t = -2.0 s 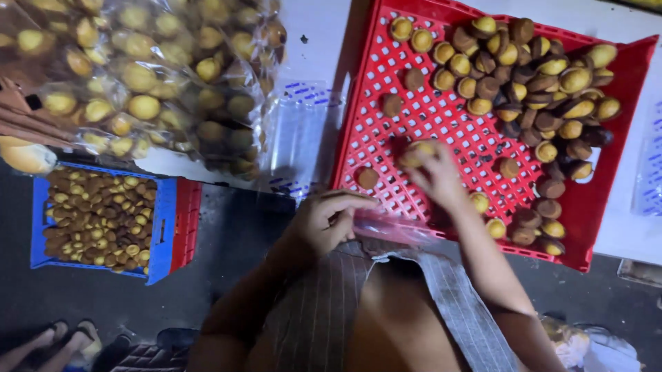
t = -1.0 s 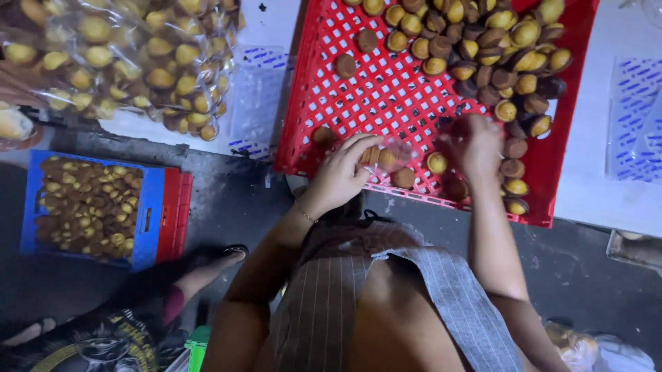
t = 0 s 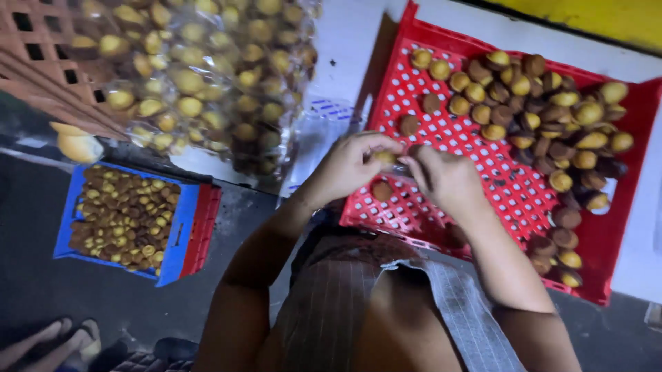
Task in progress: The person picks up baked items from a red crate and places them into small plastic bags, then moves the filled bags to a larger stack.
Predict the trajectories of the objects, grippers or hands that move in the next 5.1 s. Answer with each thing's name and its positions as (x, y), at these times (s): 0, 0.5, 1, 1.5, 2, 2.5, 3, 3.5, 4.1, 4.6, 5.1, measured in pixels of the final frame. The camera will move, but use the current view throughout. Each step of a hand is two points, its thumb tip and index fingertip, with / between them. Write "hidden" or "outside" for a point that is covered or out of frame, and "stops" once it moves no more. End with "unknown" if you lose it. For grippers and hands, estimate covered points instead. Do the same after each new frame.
small clear plastic bag: (391, 162) outside hidden hidden hidden hidden hidden hidden hidden hidden hidden
small clear plastic bag: hidden hidden hidden hidden (424, 234) (377, 226) (377, 208) (412, 213) (415, 187) (390, 275) (387, 259)
handful of round pastries: (385, 159) outside hidden hidden hidden hidden hidden hidden hidden hidden hidden
handful of round pastries: hidden hidden hidden hidden hidden (484, 90) (477, 77) (441, 98) (403, 175) (387, 277) (384, 258)
round brown pastry: (382, 191) (382, 191) (382, 191) (382, 191) (382, 191) (382, 191) (382, 191) (382, 191) (382, 191) (382, 191) (393, 262)
left hand: (378, 165)/(402, 149) outside outside (333, 167)/(332, 166) (413, 255)/(409, 249) (339, 216)/(356, 208) (349, 188)/(370, 186) (382, 188)/(400, 177) (445, 229)/(464, 208) (374, 296)/(389, 258) (372, 272)/(390, 229)
right hand: (403, 166)/(417, 167) (447, 141)/(444, 137) (481, 199)/(478, 191) (375, 212)/(377, 183) (432, 194)/(426, 197) (474, 98)/(494, 83) (456, 96)/(477, 71) (427, 115)/(442, 87) (416, 201)/(413, 191) (399, 266)/(397, 264) (394, 267)/(387, 256)

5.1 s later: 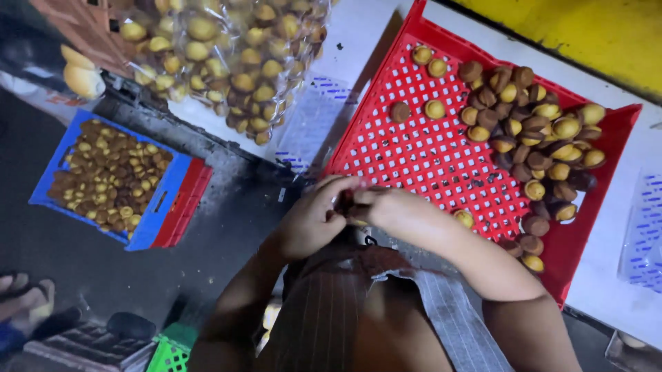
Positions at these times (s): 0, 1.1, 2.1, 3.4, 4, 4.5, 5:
small clear plastic bag: (352, 208) (336, 79) hidden hidden hidden hidden hidden
small clear plastic bag: hidden hidden hidden (342, 177) (341, 167) (374, 149) (402, 169)
handful of round pastries: (349, 207) (334, 79) hidden hidden hidden hidden hidden
round brown pastry: (399, 112) (360, 116) hidden hidden hidden hidden hidden
handful of round pastries: hidden hidden hidden hidden (435, 47) (464, 56) (401, 163)
left hand: (335, 217)/(359, 177) (330, 68)/(336, 65) (313, 146)/(311, 148) (303, 162)/(324, 153) (304, 141)/(326, 145) (340, 145)/(366, 130) (404, 172)/(411, 154)
right hand: (358, 218)/(352, 207) (355, 78)/(353, 75) (398, 170)/(392, 164) (420, 107)/(431, 101) (428, 53)/(445, 37) (460, 73)/(457, 46) (404, 180)/(399, 159)

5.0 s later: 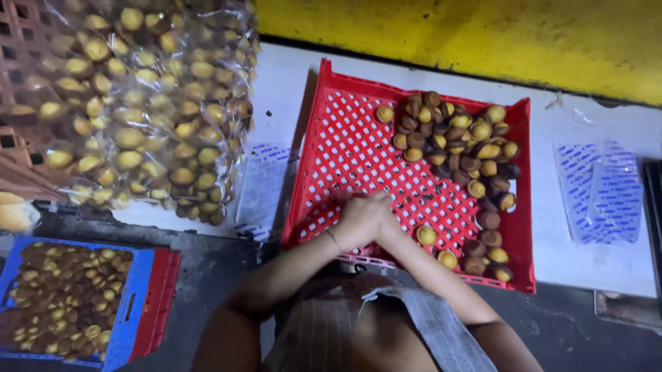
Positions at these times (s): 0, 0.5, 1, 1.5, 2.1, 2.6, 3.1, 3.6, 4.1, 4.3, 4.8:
small clear plastic bag: (360, 210) (384, 247) (380, 243) (350, 211) (317, 180) (215, 88) hidden hidden hidden hidden hidden
small clear plastic bag: hidden hidden hidden hidden hidden hidden hidden hidden hidden (273, 179) (351, 233)
handful of round pastries: (357, 205) (382, 249) (372, 245) (348, 213) (318, 179) (219, 90) hidden hidden hidden hidden hidden
round yellow pastry: (426, 236) (426, 236) (411, 230) (351, 213) hidden hidden hidden hidden hidden hidden hidden
left hand: (363, 210)/(364, 192) (367, 247)/(383, 224) (362, 250)/(377, 224) (338, 222)/(361, 190) (298, 175)/(319, 167) (204, 83)/(207, 89) (229, 128)/(226, 106) (275, 214)/(272, 206) (267, 215)/(263, 214) (273, 180)/(271, 181) (334, 209)/(332, 220)
right hand: (365, 220)/(354, 202) (386, 253)/(379, 239) (411, 240)/(413, 226) (409, 123)/(419, 109) (325, 188)/(331, 182) (366, 182)/(364, 174) (381, 207)/(378, 199) (356, 225)/(351, 217) (359, 246)/(352, 236) (346, 237)/(341, 220) (363, 203)/(365, 213)

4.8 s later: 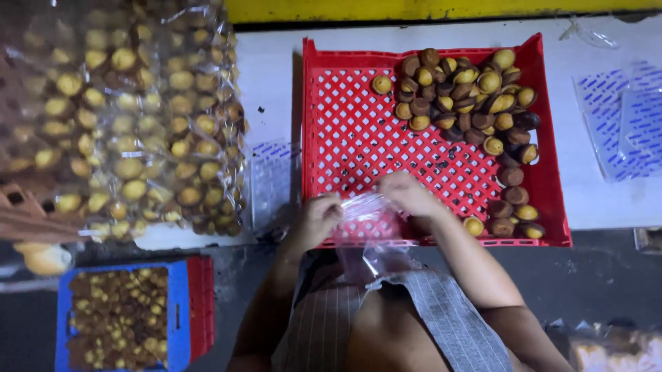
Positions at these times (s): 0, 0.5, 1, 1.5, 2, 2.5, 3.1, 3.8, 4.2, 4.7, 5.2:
small clear plastic bag: (366, 221) (334, 208) (342, 201) (368, 221) (406, 196) (366, 186) (378, 180) (388, 183) (375, 181) (113, 76) hidden
handful of round pastries: hidden (491, 97) (436, 83) (440, 99) (475, 84) (364, 183) (371, 181) (384, 183) (373, 180) (124, 80) hidden
round yellow pastry: hidden hidden hidden (420, 132) (420, 132) (420, 132) (383, 176) hidden hidden hidden hidden
left hand: (344, 201)/(344, 212) (301, 199)/(318, 191) (309, 199)/(326, 194) (330, 226)/(348, 216) (380, 199)/(388, 187) (386, 203)/(397, 187) (370, 202)/(376, 168) (383, 201)/(392, 160) (370, 180)/(369, 172) (106, 71)/(104, 70) (297, 217)/(291, 211)
right hand: (373, 186)/(377, 197) (476, 102)/(496, 87) (425, 94)/(435, 75) (435, 108)/(454, 78) (463, 115)/(475, 77) (384, 206)/(375, 197) (391, 187)/(388, 169) (403, 175)/(407, 171) (383, 181)/(384, 177) (397, 172)/(394, 168) (367, 182)/(361, 179)

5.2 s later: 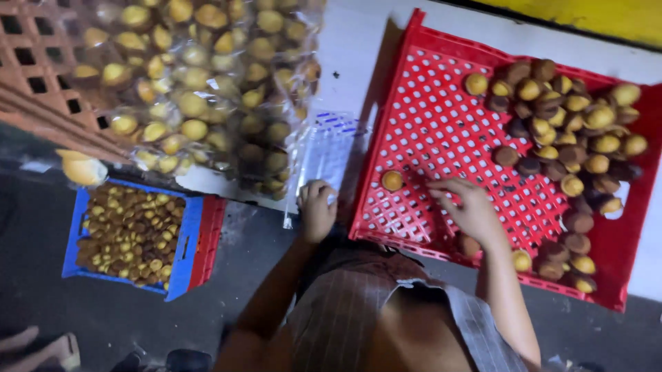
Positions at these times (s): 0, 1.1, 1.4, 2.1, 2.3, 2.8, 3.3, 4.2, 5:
small clear plastic bag: (323, 165) (402, 246) (397, 248) (422, 221) (451, 204) (448, 195) (464, 192) (403, 164) hidden
handful of round pastries: hidden (542, 123) (551, 89) (507, 147) (508, 145) (439, 184) (466, 193) (402, 166) hidden
left hand: (339, 198)/(335, 191) (373, 246)/(383, 235) (364, 245)/(379, 234) (396, 208)/(420, 197) (431, 192)/(444, 186) (465, 210)/(484, 188) (456, 210)/(474, 181) (378, 145)/(398, 146) (289, 124)/(284, 109)
right hand: (435, 192)/(428, 186) (532, 127)/(550, 118) (537, 97)/(561, 86) (500, 155)/(514, 141) (496, 156)/(513, 135) (442, 221)/(441, 207) (480, 203)/(479, 188) (429, 166)/(423, 153) (461, 192)/(457, 183)

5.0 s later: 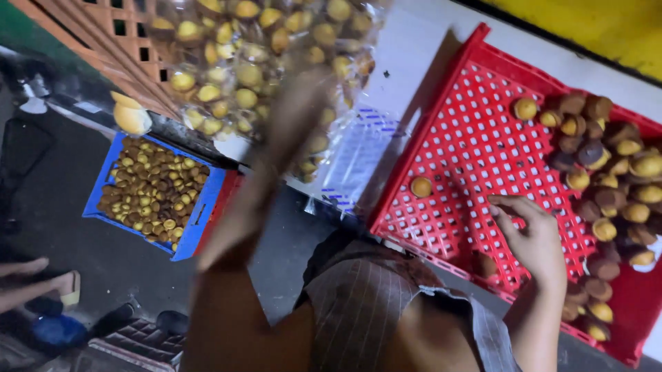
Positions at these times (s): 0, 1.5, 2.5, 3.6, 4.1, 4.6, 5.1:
small clear plastic bag: hidden (397, 250) (442, 243) (469, 236) (460, 184) (488, 210) (509, 236)
handful of round pastries: hidden (550, 106) (523, 157) (557, 98) (455, 177) (480, 209) (502, 234)
left hand: (332, 113)/(331, 97) (365, 233)/(385, 224) (408, 223)/(436, 227) (444, 214)/(464, 202) (470, 217)/(499, 198) (461, 214)/(493, 193) (491, 238)/(523, 211)
right hand: (494, 209)/(491, 200) (545, 111)/(548, 103) (501, 168)/(529, 152) (535, 121)/(564, 86) (455, 201)/(458, 188) (548, 182)/(570, 174) (574, 202)/(575, 199)

